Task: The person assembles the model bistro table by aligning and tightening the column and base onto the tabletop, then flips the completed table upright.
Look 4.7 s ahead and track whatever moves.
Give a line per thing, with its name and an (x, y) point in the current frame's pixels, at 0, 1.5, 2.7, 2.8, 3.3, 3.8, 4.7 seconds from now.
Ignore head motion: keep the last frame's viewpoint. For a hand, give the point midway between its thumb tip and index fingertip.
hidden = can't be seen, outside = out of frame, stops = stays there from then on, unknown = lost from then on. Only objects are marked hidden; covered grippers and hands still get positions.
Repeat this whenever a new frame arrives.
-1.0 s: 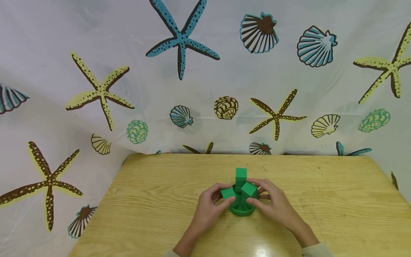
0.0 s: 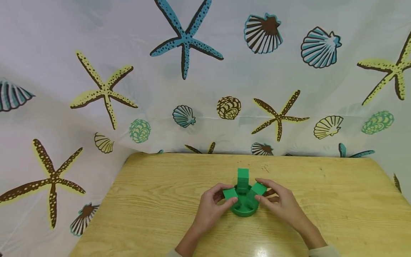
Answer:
green three-legged model table: (244, 197) (244, 198) (245, 198) (245, 198) (245, 197) (253, 185) (248, 181)
left hand: (222, 186) (222, 186) (223, 191) (223, 192) (224, 191) (228, 176) (222, 176)
right hand: (239, 182) (239, 189) (237, 190) (237, 191) (237, 190) (247, 183) (246, 176)

